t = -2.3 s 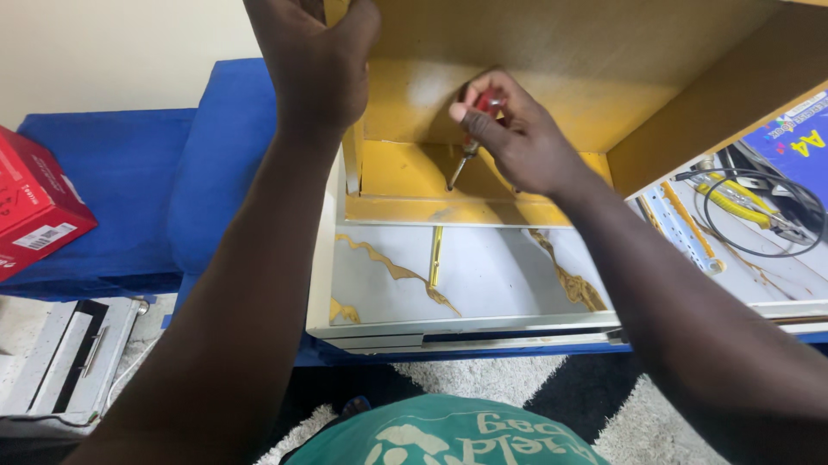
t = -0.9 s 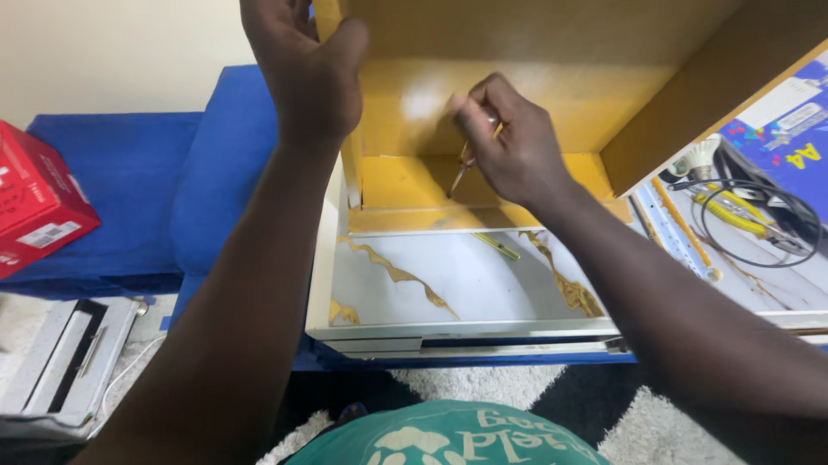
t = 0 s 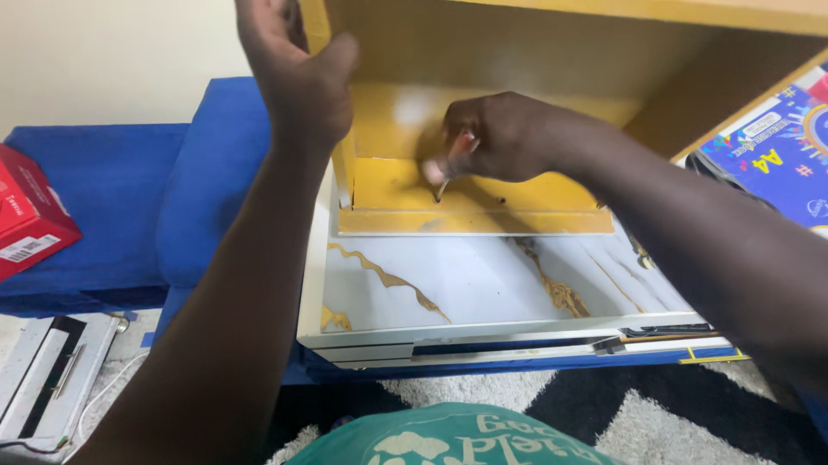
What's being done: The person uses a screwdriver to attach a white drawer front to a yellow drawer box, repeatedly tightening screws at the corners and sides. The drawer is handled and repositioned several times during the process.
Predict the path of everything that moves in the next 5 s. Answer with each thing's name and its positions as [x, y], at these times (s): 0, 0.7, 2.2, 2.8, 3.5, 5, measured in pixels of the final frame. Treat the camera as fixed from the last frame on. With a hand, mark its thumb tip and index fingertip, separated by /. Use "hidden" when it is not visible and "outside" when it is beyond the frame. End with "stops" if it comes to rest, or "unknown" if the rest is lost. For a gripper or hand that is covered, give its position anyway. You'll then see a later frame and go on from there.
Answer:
yellow wooden drawer with white front: [511, 90] [525, 83] [535, 88] [531, 87] [526, 85] [466, 123]
red-handled screwdriver: [455, 160] [463, 154] [467, 146] [476, 152] [477, 153] [504, 293]
left hand: [348, 33]/outside [364, 29]/outside [365, 20]/outside [372, 18]/outside [362, 27]/outside [331, 64]/[312, 72]
right hand: [444, 163]/[460, 150] [467, 163]/[457, 138] [453, 135]/[474, 112] [465, 153]/[465, 119] [470, 148]/[468, 121] [506, 231]/[505, 224]

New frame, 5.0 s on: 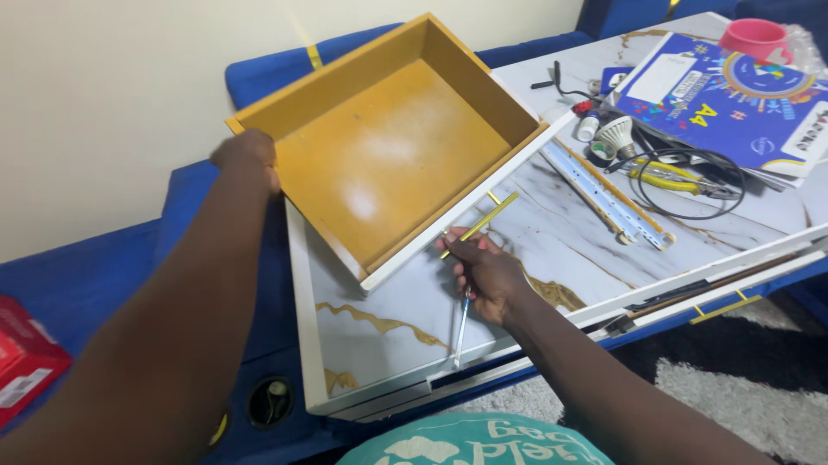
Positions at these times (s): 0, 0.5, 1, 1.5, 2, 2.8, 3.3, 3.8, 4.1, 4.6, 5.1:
yellow wooden drawer with white front: [401, 152] [404, 177] [402, 185] [408, 180] [415, 185] [406, 180] [390, 188] [390, 188] [390, 188] [404, 180] [406, 179]
red-handled screwdriver: [468, 297] [480, 299] [486, 289] [479, 297] [481, 301] [500, 309] [481, 312] [545, 234] [504, 317] [469, 316] [484, 313]
gold bar drawer handle: [480, 225] [486, 225] [481, 210] [489, 212] [492, 219] [439, 235] [428, 274] [421, 290] [432, 276] [451, 257] [470, 232]
left hand: [260, 136]/[246, 146] [271, 185]/[271, 188] [390, 196]/[396, 188] [449, 245]/[422, 247] [446, 244]/[428, 245] [411, 233]/[423, 192] [392, 321]/[392, 307] [435, 305]/[461, 327] [412, 244]/[401, 228] [413, 245]/[427, 223] [427, 241]/[426, 210]
right hand: [453, 240]/[452, 234] [458, 239]/[460, 240] [449, 253]/[456, 246] [457, 246]/[460, 240] [459, 248]/[461, 249] [473, 240]/[467, 248] [445, 257]/[441, 259] [475, 168]/[486, 211] [459, 234]/[444, 283] [450, 246]/[448, 263] [459, 243]/[450, 261]

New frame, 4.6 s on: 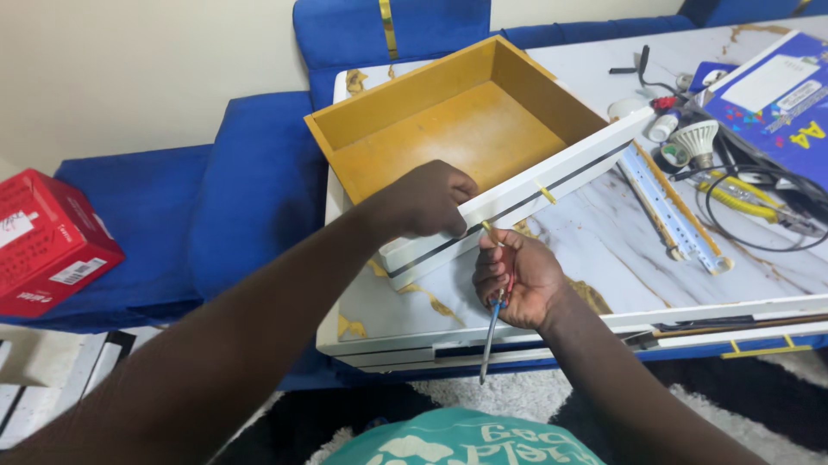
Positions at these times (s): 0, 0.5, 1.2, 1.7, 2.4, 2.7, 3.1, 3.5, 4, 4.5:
yellow wooden drawer with white front: [463, 149] [466, 147] [442, 153] [442, 153] [445, 112] [458, 113] [450, 122] [467, 116] [481, 115] [505, 112]
red-handled screwdriver: [498, 304] [515, 305] [513, 304] [527, 284] [514, 262] [516, 268] [511, 268] [501, 277] [487, 281] [517, 253]
gold bar drawer handle: [495, 240] [525, 220] [518, 219] [433, 260] [409, 263] [406, 276] [372, 260] stops
left hand: [457, 219]/[476, 199] [474, 219]/[479, 186] [443, 261]/[462, 263] [364, 224]/[424, 243] [383, 241]/[395, 227] [388, 237]/[421, 247] [451, 298]/[443, 312] [408, 271]/[390, 296] [373, 174]/[368, 161] [352, 181]/[353, 163]
right hand: [495, 229]/[489, 246] [507, 227]/[491, 244] [500, 236]/[514, 232] [486, 261]/[480, 242] [504, 198]/[491, 204] [502, 210]/[502, 211] [500, 211]/[503, 215] [503, 227]/[505, 228] [489, 223]/[488, 227] [530, 184]/[526, 180]

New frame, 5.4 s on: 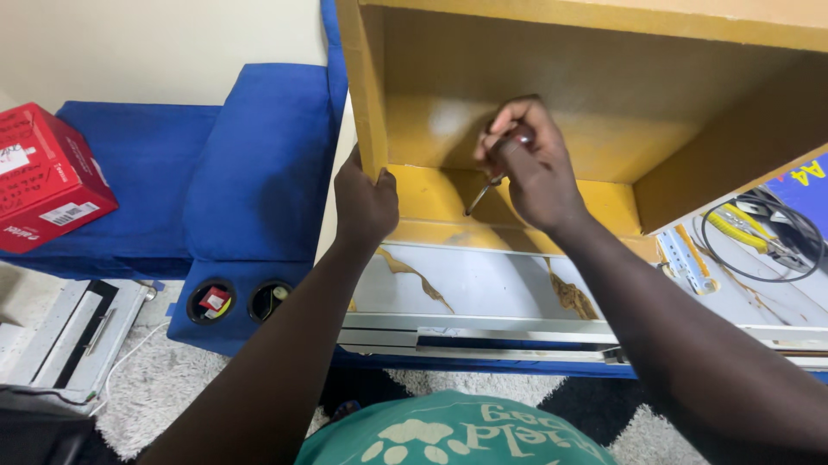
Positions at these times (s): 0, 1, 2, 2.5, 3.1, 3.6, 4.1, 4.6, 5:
red-handled screwdriver: [499, 174] [505, 175] [497, 176] [495, 183] [486, 172] [482, 190] [487, 183] stops
right hand: [497, 137]/[498, 125] [490, 173]/[500, 152] [502, 168]/[497, 154] [485, 146]/[499, 151] [497, 102]/[487, 124] [486, 112]/[497, 162] [506, 113]/[494, 141] [506, 99]/[502, 124] [453, 144]/[457, 190]

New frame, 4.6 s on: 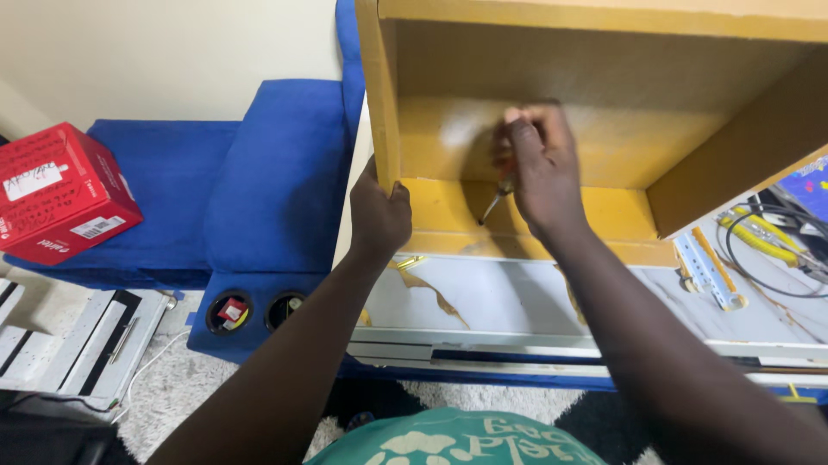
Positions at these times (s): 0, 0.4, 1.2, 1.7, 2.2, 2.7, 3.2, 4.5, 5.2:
red-handled screwdriver: [505, 187] [503, 190] [499, 196] [508, 193] [509, 186] [516, 198] hidden [502, 199] [489, 203]
left hand: [398, 183]/[403, 147] [399, 185]/[407, 153] [398, 187]/[403, 150] [402, 184]/[403, 148] [401, 186]/[404, 150] [410, 115]/[324, 18] [393, 49]/[409, 2] [403, 113]/[408, 58] [403, 115]/[415, 66]
right hand: [518, 112]/[515, 136] [466, 157]/[470, 202] [510, 125]/[512, 151] [495, 180]/[515, 170] [500, 159]/[509, 140] [505, 194]/[512, 183] [491, 152]/[495, 198] [524, 153]/[511, 167] [512, 129]/[508, 153]

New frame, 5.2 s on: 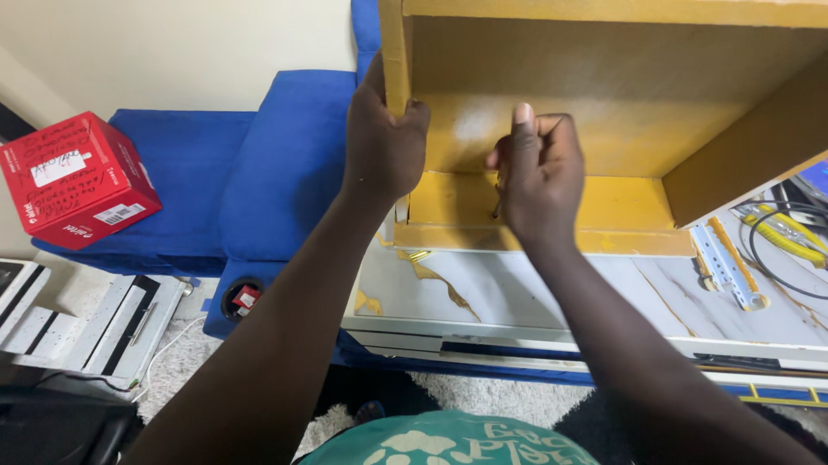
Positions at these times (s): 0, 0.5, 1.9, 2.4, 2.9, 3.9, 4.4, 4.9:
yellow wooden drawer with white front: [572, 119] [574, 118] [588, 117] [583, 110] [563, 108] [526, 166] [528, 159] [539, 163]
red-handled screwdriver: [501, 196] [520, 182] [539, 189] [556, 152] [588, 333] [554, 309] [553, 315] [568, 302]
gold bar drawer handle: [419, 256] [419, 256] [419, 256] [419, 256] [419, 256] [536, 266] [531, 270] [582, 240]
left hand: [413, 105]/[426, 53] [416, 109]/[429, 50] [425, 108]/[438, 46] [429, 90]/[441, 41] [441, 47]/[444, 40] [394, 168]/[398, 162] [541, 236]/[536, 219] [543, 242]/[542, 223]
right hand: [527, 120]/[521, 145] [526, 121]/[547, 128] [550, 188]/[547, 177] [576, 135]/[576, 103] [545, 289]/[543, 269] [570, 247]/[548, 245] [565, 251]/[558, 249] [569, 248]/[561, 245]

